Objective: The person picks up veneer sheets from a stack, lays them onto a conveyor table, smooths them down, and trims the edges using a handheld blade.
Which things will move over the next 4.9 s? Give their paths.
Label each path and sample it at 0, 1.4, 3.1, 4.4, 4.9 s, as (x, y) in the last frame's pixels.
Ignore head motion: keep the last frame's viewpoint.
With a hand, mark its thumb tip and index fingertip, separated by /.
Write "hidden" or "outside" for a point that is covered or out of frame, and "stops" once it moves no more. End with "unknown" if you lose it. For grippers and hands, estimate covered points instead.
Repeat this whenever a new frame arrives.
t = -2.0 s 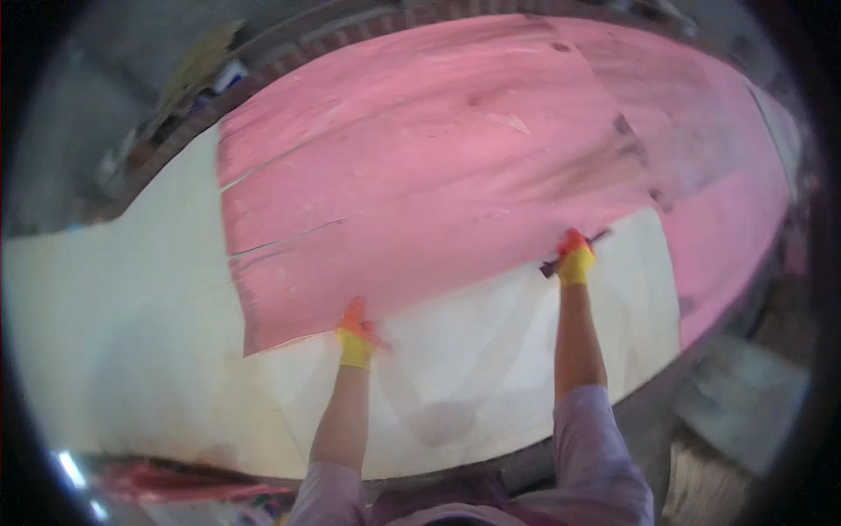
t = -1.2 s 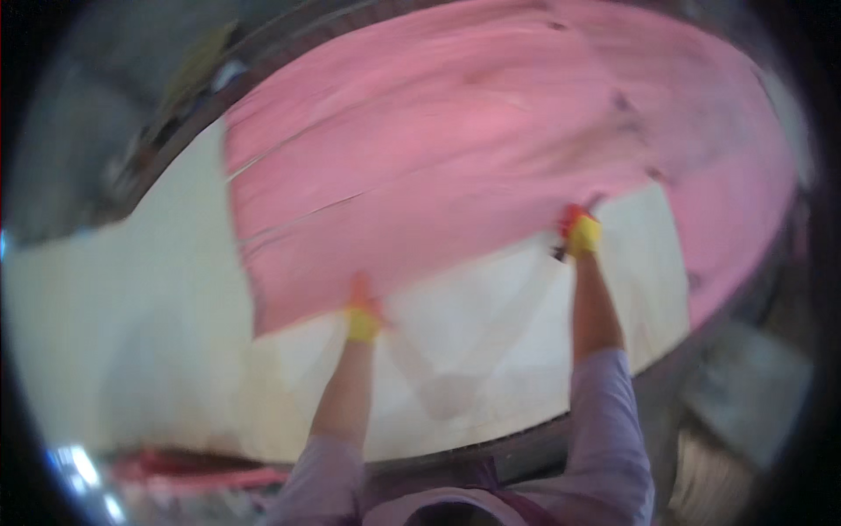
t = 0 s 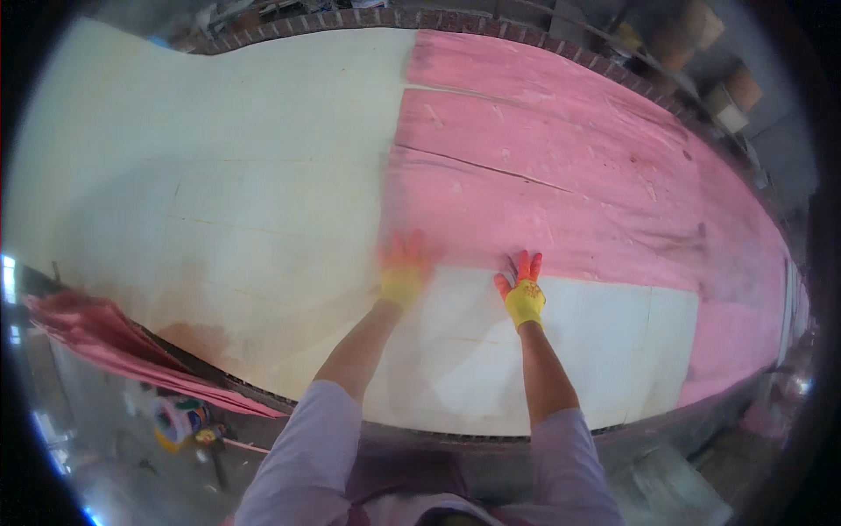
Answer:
handheld metal blade: (514, 271) (448, 120) outside outside outside
left hand: (428, 269)/(439, 248) (341, 238)/(329, 213) (384, 284)/(396, 255) outside outside
right hand: (503, 279)/(527, 253) (453, 136)/(452, 112) outside outside outside

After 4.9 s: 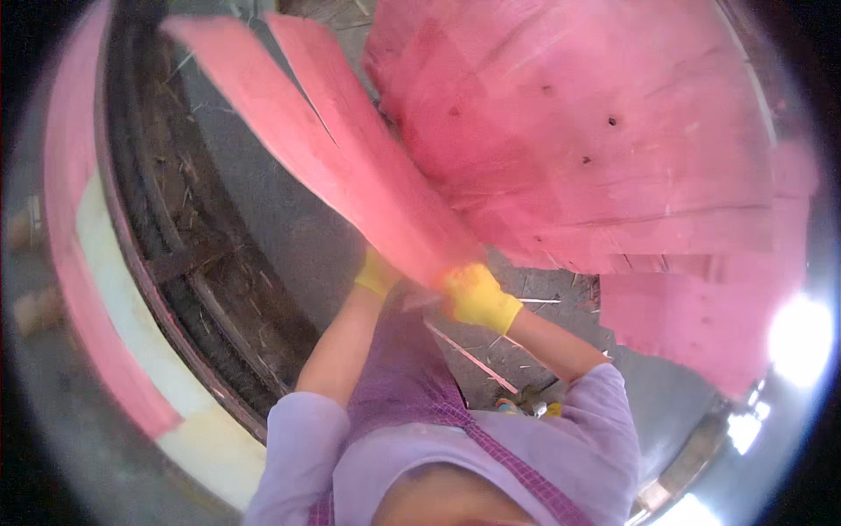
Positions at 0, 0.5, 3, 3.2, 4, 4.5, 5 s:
handheld metal blade: (427, 300) (429, 302) (226, 439) (209, 421) (176, 464) (197, 430) (160, 504)
pink veneer sheet with dark oval knot: (342, 151) (248, 209) (239, 485) (227, 472) (203, 482) (210, 468) (198, 501)
left hand: (396, 230)/(409, 214) (345, 243)/(374, 226) (296, 495)/(296, 486) (290, 495)/(289, 486) (288, 505)/(287, 501) (284, 490)/(286, 488) outside
right hand: (447, 302)/(447, 288) (443, 304)/(414, 284) (230, 446)/(230, 444) (207, 430)/(208, 424) (184, 472)/(181, 469) (192, 433)/(193, 433) (166, 506)/(163, 499)

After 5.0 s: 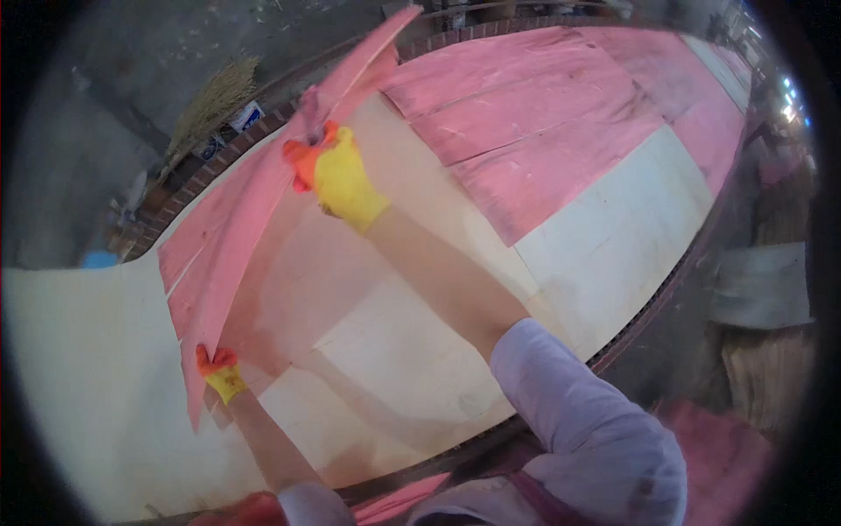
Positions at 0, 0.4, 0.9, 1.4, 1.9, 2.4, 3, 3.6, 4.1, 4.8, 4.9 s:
handheld metal blade: (310, 129) (456, 269) (453, 288) (454, 280) (456, 279) (542, 242) (535, 228) (555, 230) (579, 257) (599, 520) outside
pink veneer sheet with dark oval knot: (256, 197) (335, 212) (302, 234) (332, 232) (345, 225) (361, 209) stops
left hand: (206, 344)/(209, 346) (272, 354)/(276, 348) (295, 354)/(287, 349) (283, 350)/(285, 342) (274, 349)/(301, 357) (361, 253)/(360, 245) (481, 229)/(466, 196) (480, 235)/(466, 195) (488, 348)/(490, 303) (485, 332)/(488, 308) (503, 364)/(506, 343)
right hand: (308, 154)/(322, 145) (437, 263)/(442, 256) (446, 272)/(444, 269) (447, 265)/(443, 264) (445, 267)/(445, 270) (538, 225)/(535, 233) (526, 218)/(526, 233) (547, 228)/(542, 214) (576, 254)/(567, 242) (603, 520)/(603, 512) outside

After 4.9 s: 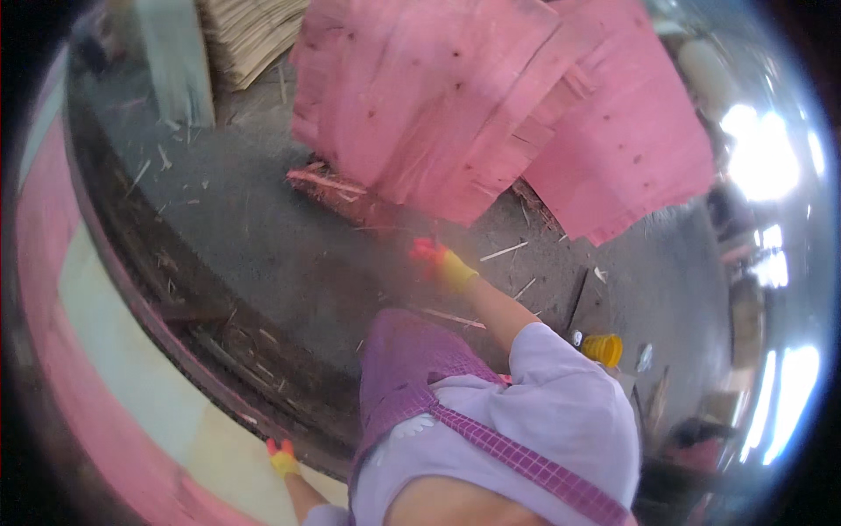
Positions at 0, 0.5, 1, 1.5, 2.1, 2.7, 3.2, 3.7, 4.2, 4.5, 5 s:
handheld metal blade: (426, 255) (494, 162) (513, 140) (493, 168) (503, 132) outside hidden (140, 149) (104, 173) (97, 150) (69, 136)
large pink veneer sheet with small knots: (427, 92) (427, 92) (429, 77) (428, 73) (349, 41) (100, 144) (80, 345) (121, 294) (109, 276) (116, 268) (86, 243)
left hand: (279, 444)/(265, 441) (254, 308)/(238, 298) (307, 88)/(290, 77) (327, 33)/(331, 32) (239, 53)/(245, 51) (53, 272)/(52, 272) (142, 357)/(143, 363) (165, 259)/(164, 255) (137, 302)/(143, 298) (201, 369)/(211, 368) (171, 348)/(181, 347)
right hand: (417, 252)/(413, 246) (497, 145)/(499, 145) (514, 128)/(514, 130) (503, 152)/(509, 153) (509, 120)/(504, 121) outside unknown

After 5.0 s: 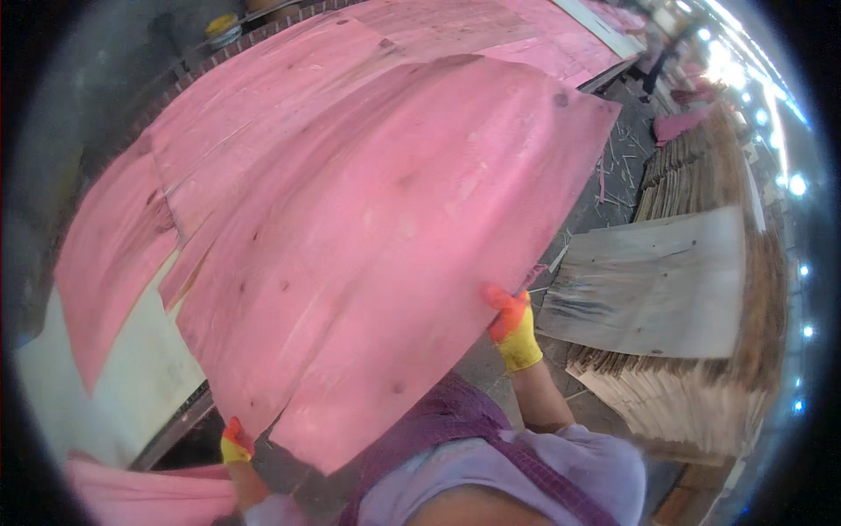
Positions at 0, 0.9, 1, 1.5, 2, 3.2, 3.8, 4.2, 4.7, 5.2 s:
handheld metal blade: (518, 297) (531, 274) (529, 270) (525, 277) (525, 279) (523, 276) (495, 279) (408, 216) (451, 186) (505, 162)
large pink veneer sheet with small knots: (381, 250) (373, 239) (370, 238) (376, 242) (379, 248) (369, 257) (350, 222) (361, 219) stops
left hand: (233, 420)/(239, 416) (267, 376)/(262, 373) (269, 378)/(263, 375) (272, 380)/(266, 377) (277, 385)/(271, 382) (261, 365)/(251, 358) (314, 288)/(316, 258) (317, 272)/(323, 245) (331, 239)/(358, 209) (322, 236)/(345, 215)
right hand: (486, 296)/(489, 276) (508, 259)/(502, 256) (509, 258)/(502, 255) (513, 264)/(507, 259) (517, 266)/(512, 260) (509, 275)/(505, 271) (479, 273)/(491, 263) (389, 221)/(412, 194) (453, 166)/(454, 170) (498, 148)/(495, 153)

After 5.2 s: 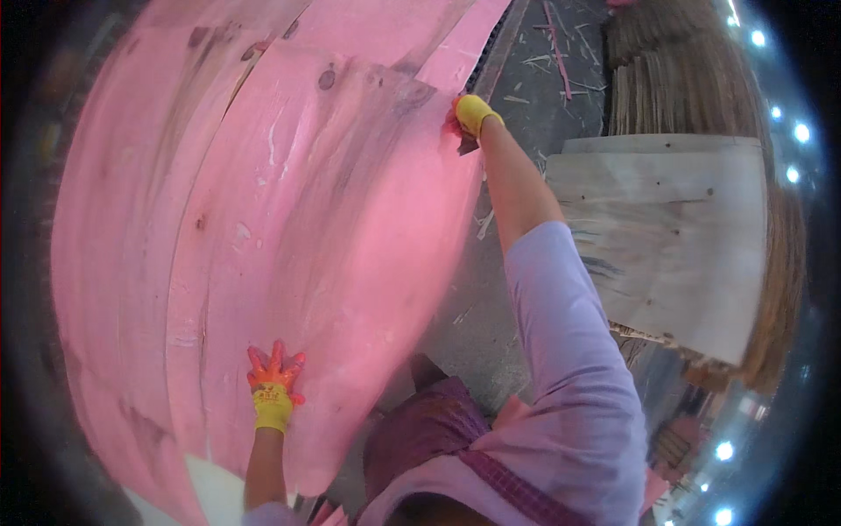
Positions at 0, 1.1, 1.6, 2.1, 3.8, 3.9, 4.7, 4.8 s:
handheld metal blade: (465, 129) (420, 269) (393, 295) (424, 299) (404, 509) (417, 516) outside outside
left hand: (297, 404)/(300, 361) (298, 375)/(300, 319) (280, 469)/(282, 452) (287, 450)/(295, 429) (315, 456)/(339, 451) (332, 461)/(359, 458) (410, 471)/(442, 468) (411, 470)/(444, 467)
right hand: (448, 109)/(446, 119) (401, 255)/(399, 262) (387, 304)/(388, 299) (410, 306)/(413, 303) (398, 515)/(395, 505) (408, 522)/(408, 511) outside outside

